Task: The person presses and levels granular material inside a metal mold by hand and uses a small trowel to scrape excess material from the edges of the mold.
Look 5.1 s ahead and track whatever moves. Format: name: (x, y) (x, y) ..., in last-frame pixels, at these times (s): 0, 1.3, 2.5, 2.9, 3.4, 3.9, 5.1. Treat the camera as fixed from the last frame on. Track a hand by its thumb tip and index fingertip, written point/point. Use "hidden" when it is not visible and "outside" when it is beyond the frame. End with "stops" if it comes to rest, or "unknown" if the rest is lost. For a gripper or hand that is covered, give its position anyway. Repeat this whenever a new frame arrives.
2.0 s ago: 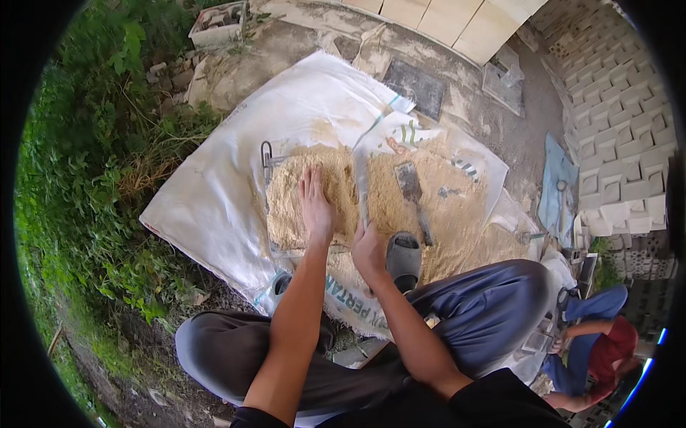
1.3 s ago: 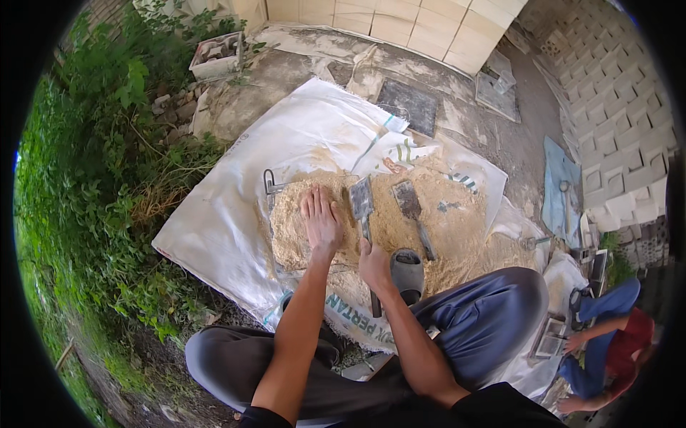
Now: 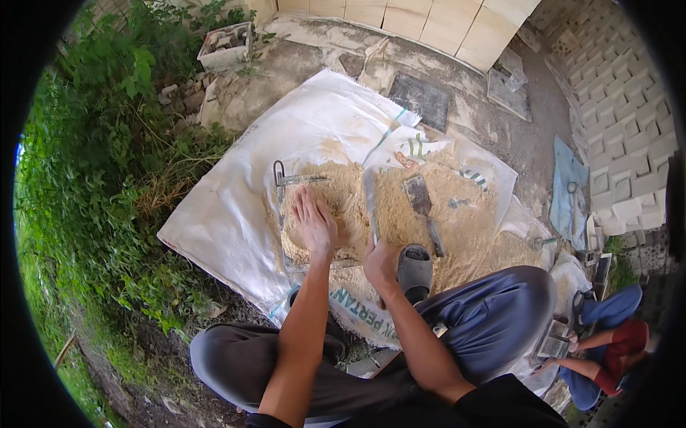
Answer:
long-handled flat metal tamping trowel: (372, 214) (385, 207) (361, 144) (356, 181) (363, 174) (367, 182) (339, 165)
left hand: (321, 203)/(311, 187) (361, 218)/(353, 194) (310, 212)/(282, 203) (313, 214)/(282, 207) unknown
right hand: (370, 234)/(373, 244) (381, 235)/(380, 249) (366, 165)/(370, 188) (388, 186)/(393, 184) (386, 177)/(392, 176) (389, 184)/(398, 180) (354, 173)/(369, 175)

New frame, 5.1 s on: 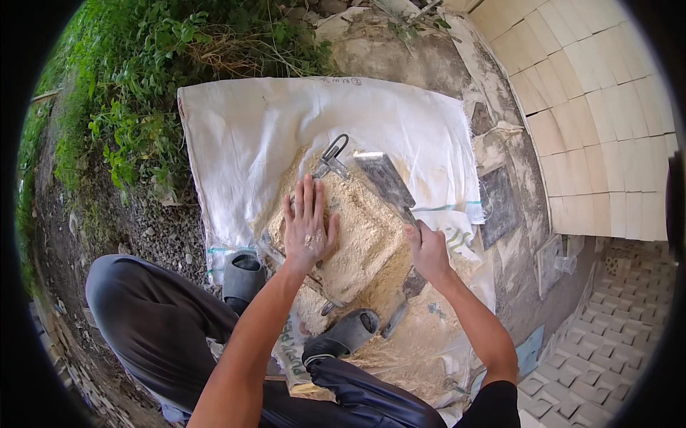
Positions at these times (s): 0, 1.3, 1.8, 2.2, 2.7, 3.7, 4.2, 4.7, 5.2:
long-handled flat metal tamping trowel: (401, 203) (378, 200) (400, 206) (412, 217) (433, 228) (353, 199) (318, 235) (297, 231) (312, 231)
right hand: (405, 226)/(413, 237) (387, 223)/(400, 240) (404, 233)/(413, 243) (417, 241)/(424, 252) (428, 245)/(430, 252) (325, 243)/(315, 252) (294, 254)/(293, 258) (274, 245)/(280, 248) (281, 242)/(284, 244)

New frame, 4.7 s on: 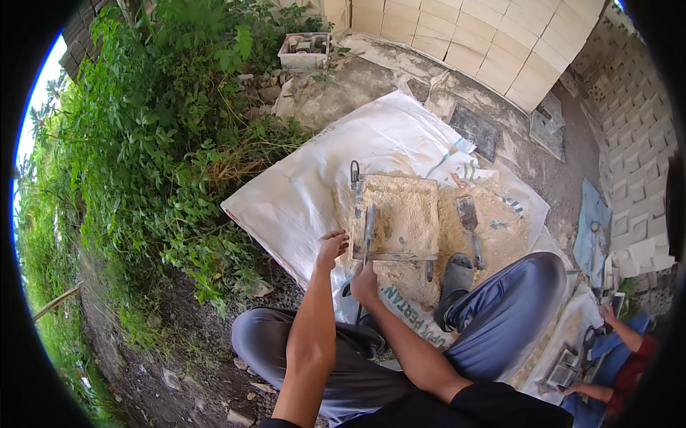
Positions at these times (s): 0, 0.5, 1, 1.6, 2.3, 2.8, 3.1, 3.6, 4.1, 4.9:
long-handled flat metal tamping trowel: (368, 240) (377, 226) (377, 225) (374, 232) (373, 242) (370, 227) (374, 210) (377, 219) (372, 240) (399, 228)
left hand: (344, 233)/(346, 232) (347, 236)/(346, 233) (348, 236)/(346, 235) (350, 234)/(349, 232) (357, 236)/(355, 234) (352, 235)/(351, 234) (354, 234)/(352, 232) (361, 231)/(359, 230) (356, 235)/(354, 233) (368, 228)/(344, 212)
right hand: (360, 259)/(365, 261) (365, 246)/(367, 251) (363, 246)/(368, 248) (363, 257)/(366, 259) (367, 265)/(370, 271) (366, 241)/(367, 250) (371, 225)/(372, 235) (375, 235)/(377, 241) (368, 260)/(370, 266) (390, 252)/(390, 261)

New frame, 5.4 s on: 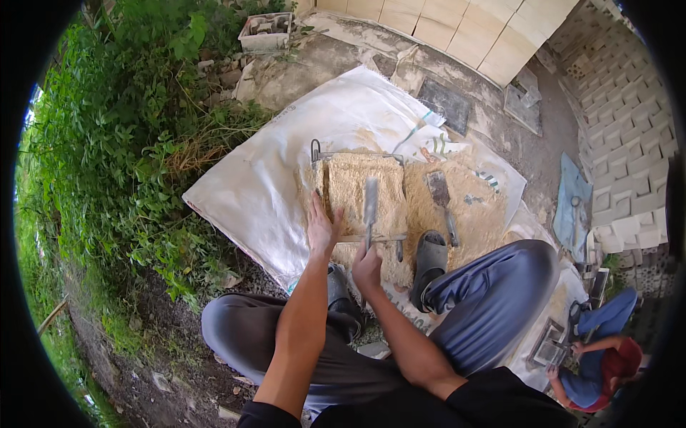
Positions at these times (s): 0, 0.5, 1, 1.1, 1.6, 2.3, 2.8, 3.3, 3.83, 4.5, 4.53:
long-handled flat metal tamping trowel: (370, 219) (364, 220) (363, 224) (361, 230) (362, 229) (385, 215) (412, 163) (398, 201) (382, 212) (390, 213) (383, 223)
left hand: (341, 210)/(311, 193) (339, 211)/(309, 194) (341, 209)/(312, 193) (339, 211)/(310, 196) (340, 211)/(311, 195) (328, 208)/(308, 197) (369, 240)/(368, 225) (357, 223)/(346, 203) (356, 224)/(321, 204) (362, 226)/(325, 199) (362, 226)/(325, 201)
right hand: (361, 242)/(363, 250) (359, 244)/(363, 253) (360, 247)/(363, 255) (358, 253)/(361, 261) (357, 252)/(360, 261) (398, 234)/(404, 242) (424, 181)/(439, 206) (409, 221)/(413, 237) (391, 235)/(400, 246) stops

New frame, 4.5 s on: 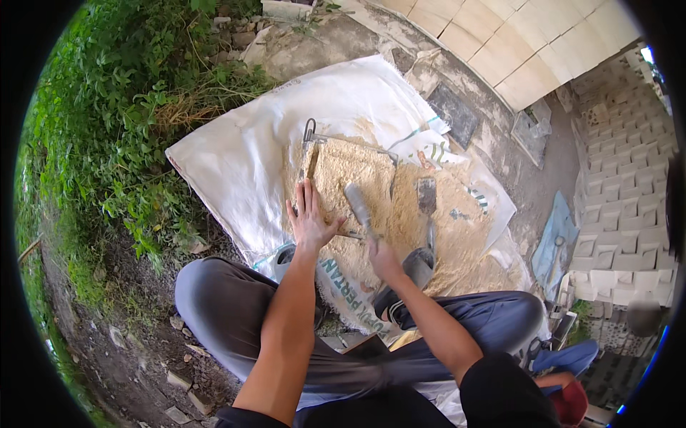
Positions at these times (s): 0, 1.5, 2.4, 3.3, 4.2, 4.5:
long-handled flat metal tamping trowel: (364, 219) (373, 211) (370, 206) (355, 156) (366, 167) (347, 199)
left hand: (342, 218)/(310, 184) (340, 218)/(308, 183) (339, 199)/(327, 169) (324, 204)/(317, 181) stops
right hand: (371, 236)/(375, 243) (371, 234)/(374, 243) (376, 229)/(382, 244) (345, 195)/(346, 202) (354, 197)/(359, 204) (346, 219)/(349, 226)

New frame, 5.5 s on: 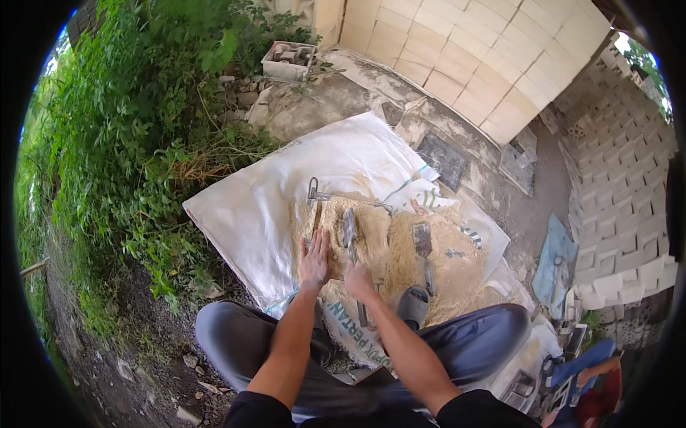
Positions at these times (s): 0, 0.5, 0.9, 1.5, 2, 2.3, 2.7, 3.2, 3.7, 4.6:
long-handled flat metal tamping trowel: (350, 243) (434, 191) (444, 180) (448, 183) (440, 172) (385, 188) (347, 250) (386, 192) (351, 267) (369, 243)
left hand: (333, 249)/(327, 228) (352, 227)/(336, 207) (390, 243)/(394, 224) (342, 228)/(341, 216) (343, 230)/(334, 210) (320, 243)/(303, 226) (315, 249)/(299, 235) (313, 246)/(303, 235) (311, 245)/(305, 240) (310, 240)/(303, 237)
right hand: (351, 255)/(355, 264) (441, 212)/(440, 226) (444, 196)/(444, 214) (445, 195)/(445, 218) (445, 189)/(440, 209) (382, 223)/(379, 227) (354, 269)/(355, 285) (369, 248)/(371, 246) (354, 289)/(349, 305) (366, 273)/(357, 296)

